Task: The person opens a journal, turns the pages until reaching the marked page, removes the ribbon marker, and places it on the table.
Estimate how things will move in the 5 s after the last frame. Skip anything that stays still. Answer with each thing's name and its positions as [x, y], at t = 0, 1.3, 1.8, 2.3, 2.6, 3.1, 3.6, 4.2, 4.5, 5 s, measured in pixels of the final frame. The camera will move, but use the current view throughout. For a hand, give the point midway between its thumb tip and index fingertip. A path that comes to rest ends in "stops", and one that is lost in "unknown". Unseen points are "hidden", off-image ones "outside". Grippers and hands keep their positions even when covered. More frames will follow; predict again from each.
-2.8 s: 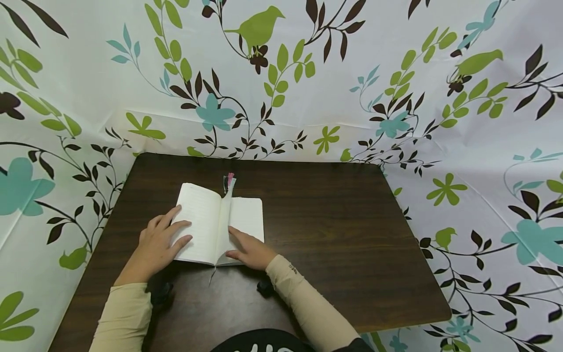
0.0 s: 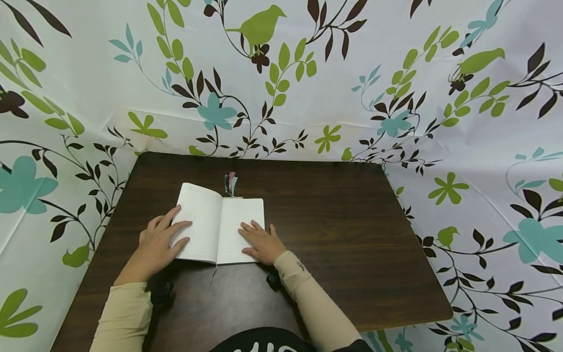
right hand: [235, 242] [251, 241] [251, 242] [249, 242] [247, 239] [249, 229] [234, 226] [207, 246] [200, 253] [200, 255]

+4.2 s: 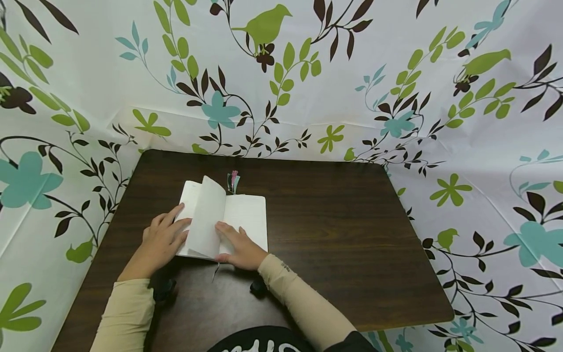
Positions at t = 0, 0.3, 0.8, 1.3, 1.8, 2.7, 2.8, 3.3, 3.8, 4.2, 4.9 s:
right hand: [210, 244] [203, 251] [202, 253] [204, 252] [229, 242] [253, 240] unknown

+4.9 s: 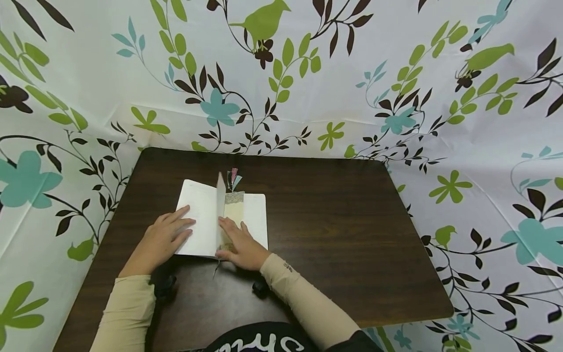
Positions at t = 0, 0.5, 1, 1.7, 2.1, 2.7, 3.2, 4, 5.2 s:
cream bookmark with blue tassel: [232, 222] [232, 222] [232, 222] [230, 224] [230, 225] [297, 209] [326, 210] [360, 211] [365, 214]
right hand: [212, 237] [201, 258] [213, 239] [227, 227] [228, 228] [301, 211] [332, 213] [367, 214] [347, 205]

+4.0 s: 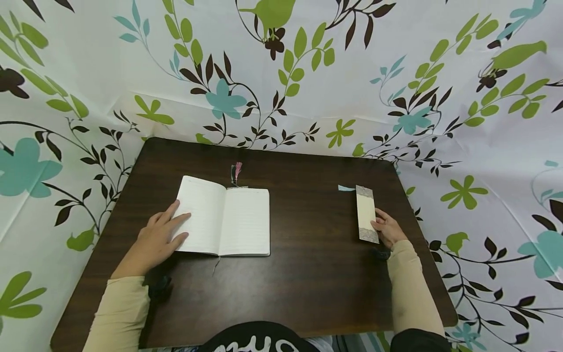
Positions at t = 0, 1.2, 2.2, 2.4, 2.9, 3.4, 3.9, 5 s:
right hand: [374, 216] [353, 206] [252, 235] [251, 230] [233, 220] [205, 247] [221, 239] unknown

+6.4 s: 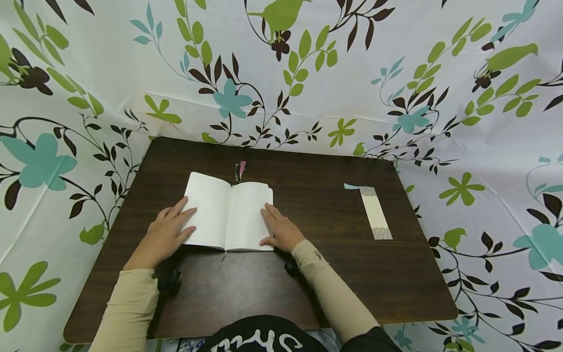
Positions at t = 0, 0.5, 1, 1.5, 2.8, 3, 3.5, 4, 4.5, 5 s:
right hand: [256, 228] [256, 224] [250, 220] [232, 225] [216, 246] [220, 243] [242, 237] [257, 233] [260, 232] [260, 226]

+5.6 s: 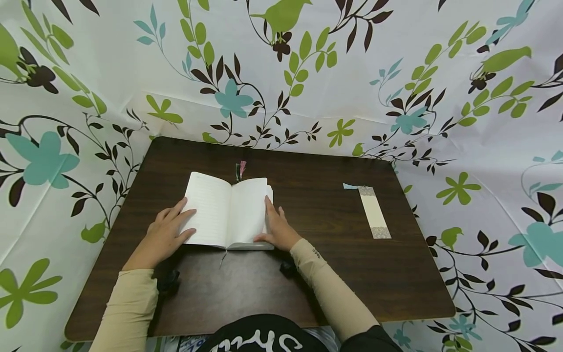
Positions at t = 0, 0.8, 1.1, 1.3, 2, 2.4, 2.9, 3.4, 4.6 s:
right hand: [255, 219] [220, 242] [218, 248] [219, 248] [250, 233] [260, 230] unknown

